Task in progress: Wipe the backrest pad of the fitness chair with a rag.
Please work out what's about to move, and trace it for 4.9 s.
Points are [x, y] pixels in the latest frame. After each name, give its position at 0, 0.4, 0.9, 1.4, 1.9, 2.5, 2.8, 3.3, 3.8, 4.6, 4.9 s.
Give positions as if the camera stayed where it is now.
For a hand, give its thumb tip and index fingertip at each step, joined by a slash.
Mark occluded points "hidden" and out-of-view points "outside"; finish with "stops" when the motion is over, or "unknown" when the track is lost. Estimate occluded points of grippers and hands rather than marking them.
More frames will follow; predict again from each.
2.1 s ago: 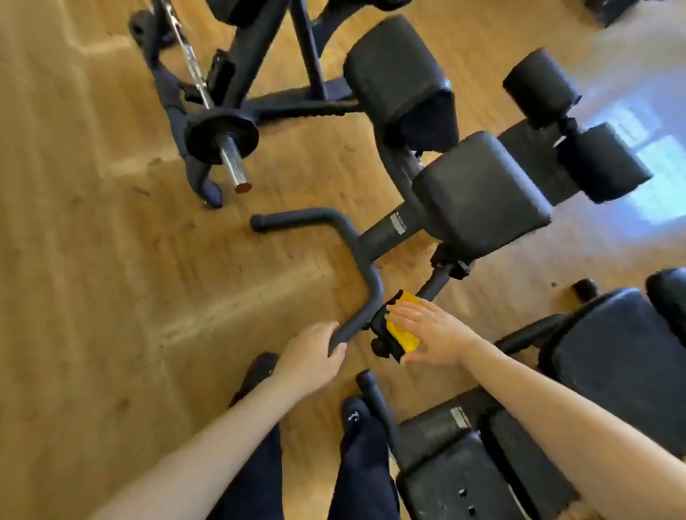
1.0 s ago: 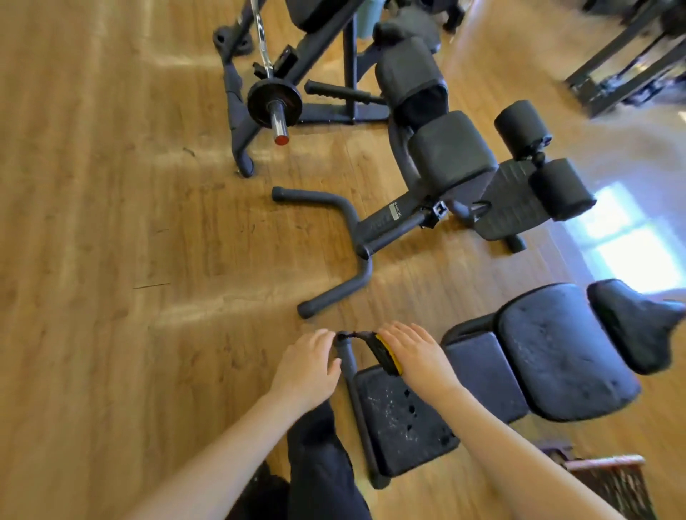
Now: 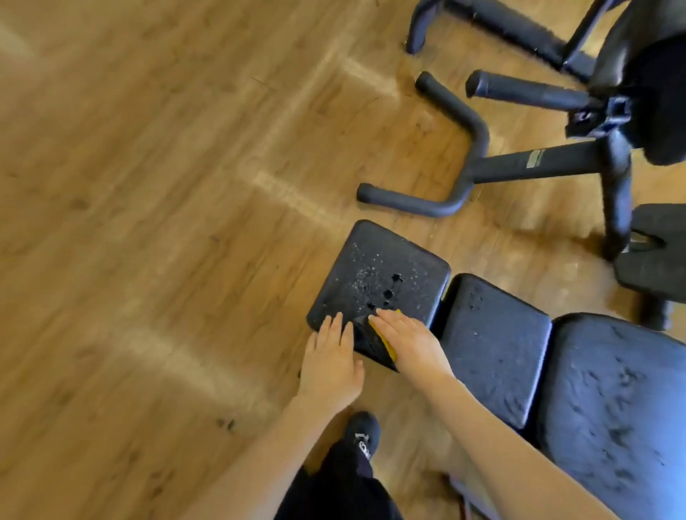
yellow and black rag: [379, 339] [385, 340] [392, 336] [399, 335] [414, 327] [406, 348] [409, 346] [413, 355] [436, 275] [411, 326] [419, 269]
left hand: [361, 352]/[350, 313] [357, 362]/[352, 319] [365, 364]/[352, 323] [379, 376]/[366, 343] [393, 397]/[385, 361] [378, 376]/[361, 341] [369, 378]/[361, 340] [377, 366]/[359, 332] [385, 370]/[362, 336] [398, 365]/[349, 329] [399, 358]/[345, 331]
right hand: [393, 357]/[371, 316] [365, 374]/[367, 326] [384, 355]/[372, 321] [401, 349]/[382, 336] [410, 338]/[397, 319] [405, 359]/[388, 361] [385, 364]/[387, 320] [399, 384]/[380, 358] [423, 282]/[423, 253] [393, 345]/[377, 328] [413, 271]/[411, 248]

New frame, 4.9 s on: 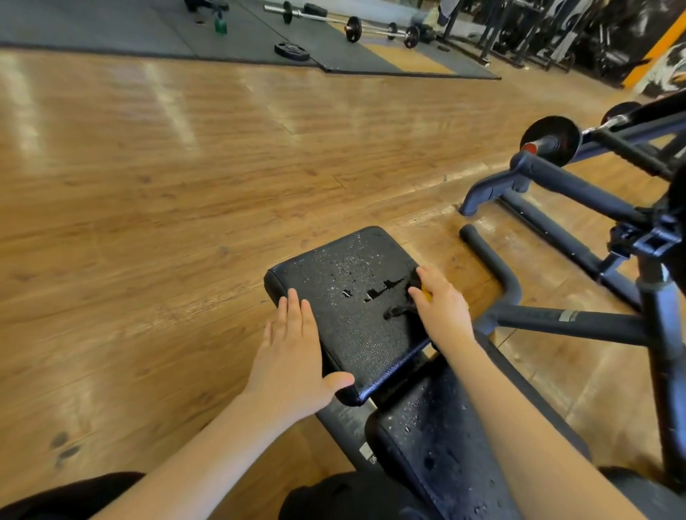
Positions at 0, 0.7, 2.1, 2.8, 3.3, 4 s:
yellow and black rag: [420, 292] [359, 330] [362, 293] [343, 299] [379, 254] [342, 265]
left hand: [354, 370]/[304, 292] [334, 375]/[294, 288] [337, 368]/[281, 279] stops
right hand: [413, 286]/[419, 266] [327, 353]/[312, 321] [343, 302]/[333, 275] [320, 304]/[311, 278] [372, 250]/[370, 236] [332, 271]/[322, 252]

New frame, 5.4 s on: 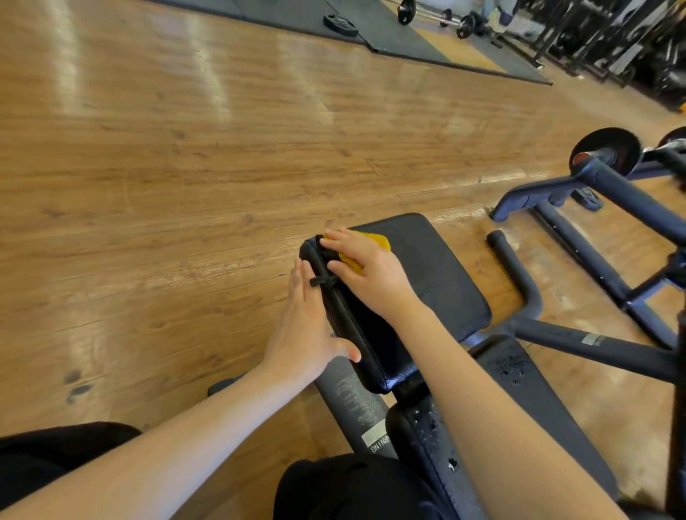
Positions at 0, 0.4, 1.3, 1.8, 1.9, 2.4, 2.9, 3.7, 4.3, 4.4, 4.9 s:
yellow and black rag: [356, 251] [390, 309] [372, 248] [420, 312] [410, 289] [403, 262] [423, 284] [443, 291] [412, 226] [414, 229] [463, 303]
right hand: [332, 261]/[323, 237] [360, 330]/[349, 303] [350, 247]/[347, 226] [396, 314]/[390, 287] [389, 290]/[384, 265] [382, 261]/[382, 235] [402, 282]/[399, 257] [422, 290]/[420, 264] [405, 219]/[402, 203] [407, 226]/[405, 208] [442, 301]/[442, 276]

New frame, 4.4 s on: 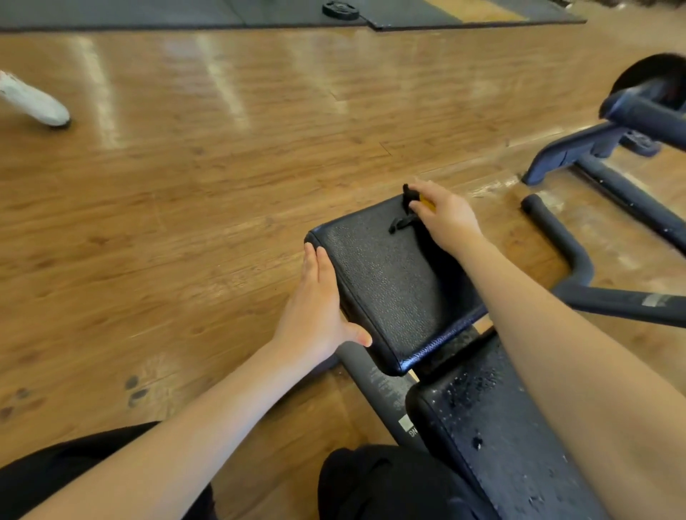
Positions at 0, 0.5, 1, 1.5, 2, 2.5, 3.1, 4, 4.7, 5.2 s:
yellow and black rag: [421, 205] [481, 275] [420, 195] [491, 253] [451, 204] [510, 268] [455, 301] [387, 316] [349, 273] [320, 247]
left hand: [373, 338]/[321, 240] [374, 338]/[320, 239] [374, 337]/[321, 236] [374, 337]/[322, 236] [375, 335]/[321, 235] [374, 338]/[322, 236] [375, 339]/[320, 237] [338, 349]/[319, 237] [338, 345]/[304, 236] [366, 339]/[302, 277]
right hand: [413, 202]/[410, 183] [458, 275]/[456, 250] [409, 189]/[409, 175] [476, 248]/[480, 234] [433, 199]/[438, 201] [488, 254]/[496, 267] [443, 292]/[481, 284] [367, 372]/[347, 324] [320, 313]/[303, 268] [305, 268]/[293, 231]

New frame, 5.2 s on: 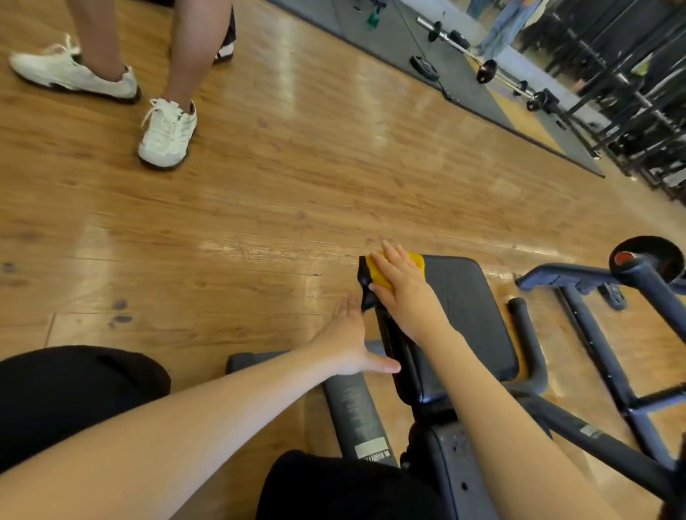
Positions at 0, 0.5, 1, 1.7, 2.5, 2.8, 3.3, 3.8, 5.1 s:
yellow and black rag: [390, 272] [416, 252] [430, 248] [475, 255] [385, 262] [400, 285] [419, 255] [493, 289] [474, 344]
left hand: [403, 364]/[358, 288] [411, 365]/[373, 274] [419, 357]/[382, 265] [419, 358]/[385, 263] [419, 353]/[359, 263] [406, 358]/[358, 267] [413, 380]/[390, 272] [412, 383]/[391, 273] [415, 380]/[401, 286]
right hand: [371, 283]/[372, 248] [408, 249]/[408, 260] [417, 241]/[433, 260] [465, 250]/[462, 254] [362, 270]/[364, 271] [378, 305]/[372, 285] [412, 253]/[412, 257] [482, 278]/[481, 281] [458, 344]/[466, 319]

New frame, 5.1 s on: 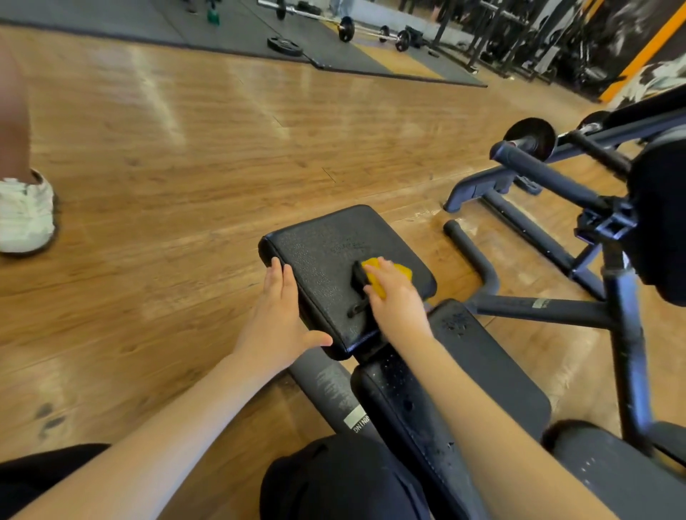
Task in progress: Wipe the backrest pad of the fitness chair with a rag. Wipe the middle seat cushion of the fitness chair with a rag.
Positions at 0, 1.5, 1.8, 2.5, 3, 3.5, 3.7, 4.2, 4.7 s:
yellow and black rag: [381, 278] [453, 316] [451, 315] [427, 358] [439, 337] [416, 401] [433, 382] [457, 363] [456, 397]
left hand: [335, 335]/[287, 257] [402, 422]/[342, 321] [402, 423]/[340, 323] [400, 425]/[342, 323] [401, 425]/[341, 324] [400, 422]/[363, 324] [399, 422]/[363, 323] [399, 422]/[363, 323] [401, 419]/[379, 330]
right hand: [366, 284]/[366, 259] [460, 321]/[440, 298] [436, 314]/[438, 299] [428, 367]/[416, 336] [441, 345]/[436, 315] [411, 414]/[399, 377] [434, 391]/[424, 358] [457, 370]/[449, 343] [459, 406]/[445, 378]

